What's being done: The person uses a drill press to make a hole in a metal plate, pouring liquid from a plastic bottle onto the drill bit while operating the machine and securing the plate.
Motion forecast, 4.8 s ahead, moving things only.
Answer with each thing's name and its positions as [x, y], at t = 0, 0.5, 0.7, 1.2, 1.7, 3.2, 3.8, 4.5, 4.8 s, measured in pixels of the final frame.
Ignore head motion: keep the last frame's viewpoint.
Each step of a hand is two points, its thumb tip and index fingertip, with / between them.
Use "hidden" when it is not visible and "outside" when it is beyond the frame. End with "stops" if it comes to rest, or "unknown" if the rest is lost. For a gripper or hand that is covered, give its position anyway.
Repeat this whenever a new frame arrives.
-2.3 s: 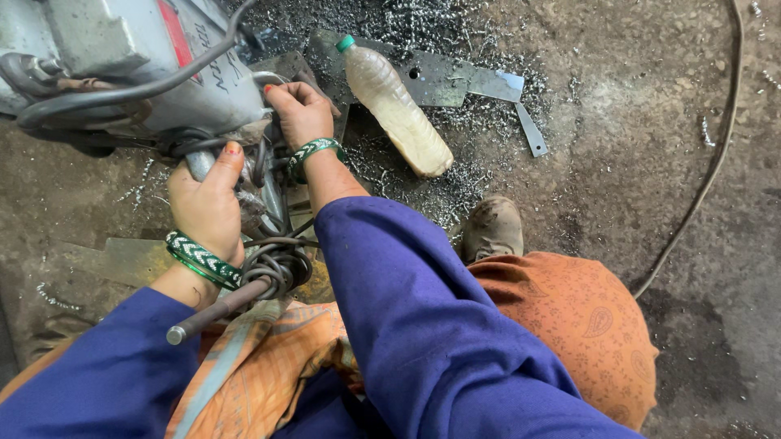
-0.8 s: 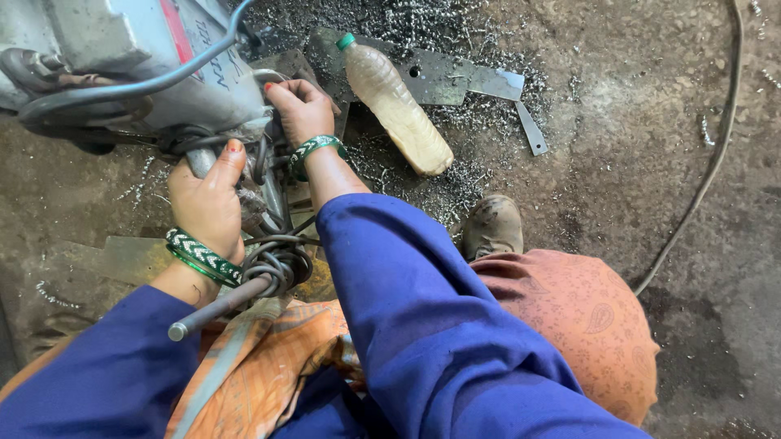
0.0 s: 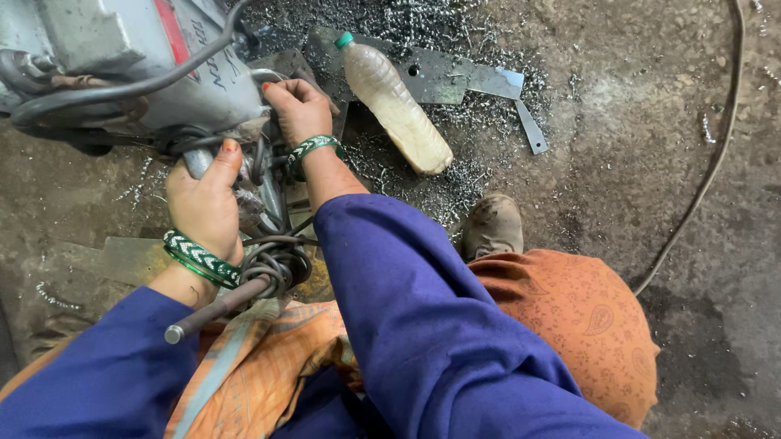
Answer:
plastic bottle with green cap: [395, 106] [395, 106] [395, 106] [395, 106] [395, 106] [356, 19] [359, 22] [358, 55] [353, 77]
left hand: [230, 144]/[233, 136] [231, 144]/[231, 135] [230, 144]/[230, 134] [230, 144]/[230, 136] [229, 144]/[229, 137] [213, 134]/[219, 135] [218, 134]/[221, 131] [218, 136]/[224, 141] [211, 136]/[219, 139]
right hand: [269, 86]/[272, 93] [268, 86]/[272, 92] [268, 85]/[272, 93] [267, 86]/[271, 94] [265, 84]/[271, 92] [365, 27]/[359, 19] [360, 21]/[359, 19] [371, 100]/[376, 60] [349, 124]/[378, 93]

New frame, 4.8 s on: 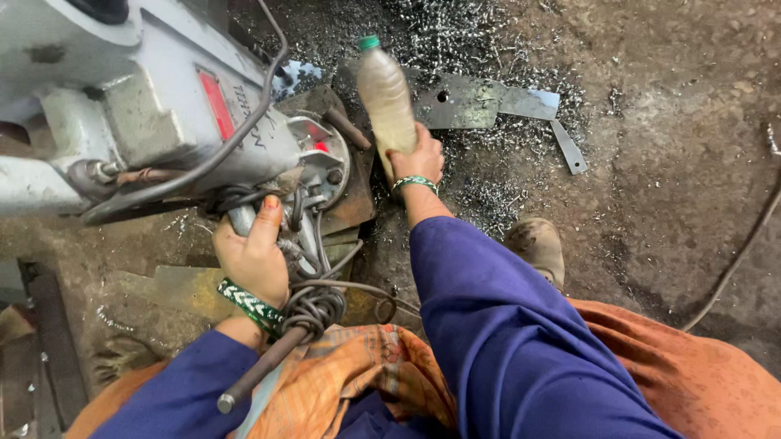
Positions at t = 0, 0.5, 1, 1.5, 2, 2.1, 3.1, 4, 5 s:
right hand: [385, 155]/[412, 123] [325, 104]/[330, 119] [302, 124]/[319, 144] [298, 131]/[318, 148] stops

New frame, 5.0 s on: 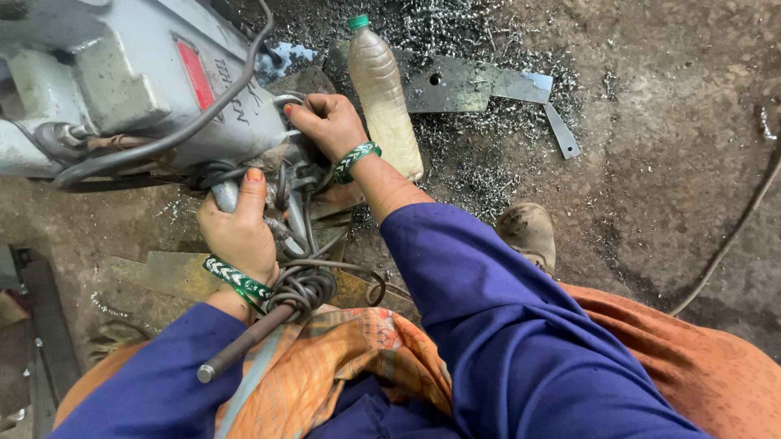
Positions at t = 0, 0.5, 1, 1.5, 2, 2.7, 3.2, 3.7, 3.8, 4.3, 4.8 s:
small tapered metal strip: [561, 130] [561, 130] [561, 130] [561, 130] [551, 125] [453, 67] [467, 54] [492, 52] [504, 41] [452, 69] [485, 37]
right hand: [289, 110]/[311, 130] [288, 101]/[312, 119] [501, 22]/[515, 19] [557, 155]/[575, 141] [553, 156]/[577, 144] [466, 101]/[468, 94] [477, 84]/[487, 78] [501, 85]/[511, 79] [513, 76]/[524, 71] [469, 99]/[479, 95] [497, 65]/[505, 61]

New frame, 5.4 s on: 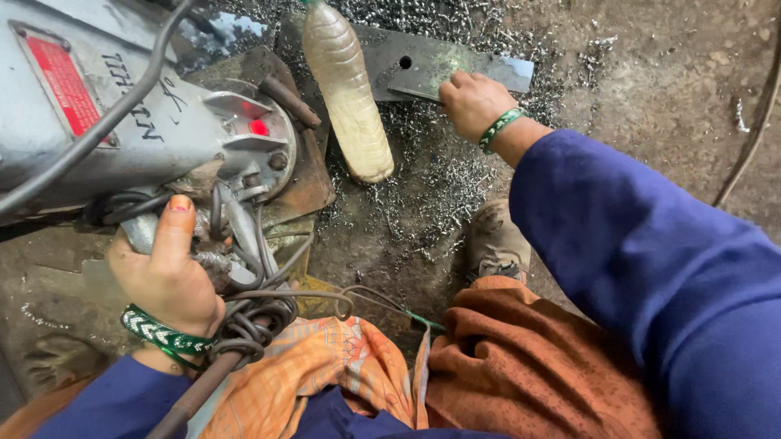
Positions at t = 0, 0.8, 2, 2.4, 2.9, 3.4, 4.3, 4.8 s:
plastic bottle with green cap: [348, 91] [348, 91] [348, 91] [348, 91] [348, 91] [348, 91] [497, 80] [500, 79]
small tapered metal strip: [419, 94] [465, 76] [412, 67] [393, 70] [465, 12] [453, 70] [435, 159] [426, 149]
left hand: [181, 202]/[174, 180] [186, 197]/[181, 171] [190, 201]/[186, 176] [191, 199]/[186, 180] [196, 200]/[199, 191] stops
right hand: [448, 105]/[451, 99] [484, 85]/[491, 79] [439, 86]/[440, 72] [411, 67]/[416, 62] [469, 40]/[482, 40] [390, 135]/[410, 105] [492, 123]/[524, 99] [442, 169]/[438, 161]

